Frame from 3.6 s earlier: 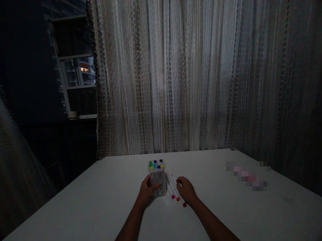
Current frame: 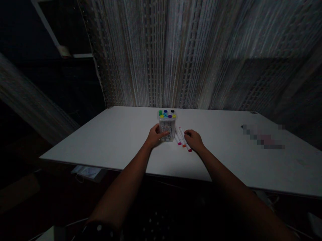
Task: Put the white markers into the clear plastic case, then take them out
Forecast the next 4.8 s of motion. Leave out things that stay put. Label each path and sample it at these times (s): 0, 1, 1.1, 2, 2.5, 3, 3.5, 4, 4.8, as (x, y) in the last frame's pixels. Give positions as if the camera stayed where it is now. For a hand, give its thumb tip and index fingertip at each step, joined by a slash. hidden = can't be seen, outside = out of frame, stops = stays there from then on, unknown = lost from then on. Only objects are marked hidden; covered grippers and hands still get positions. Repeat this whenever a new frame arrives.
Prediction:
left hand: (169, 132)/(165, 126) (137, 197)/(134, 195) (136, 192)/(133, 196) unknown

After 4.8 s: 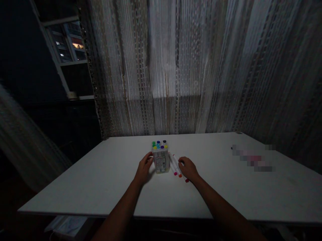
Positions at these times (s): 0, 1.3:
left hand: (152, 158)/(154, 153) (162, 167)/(159, 158)

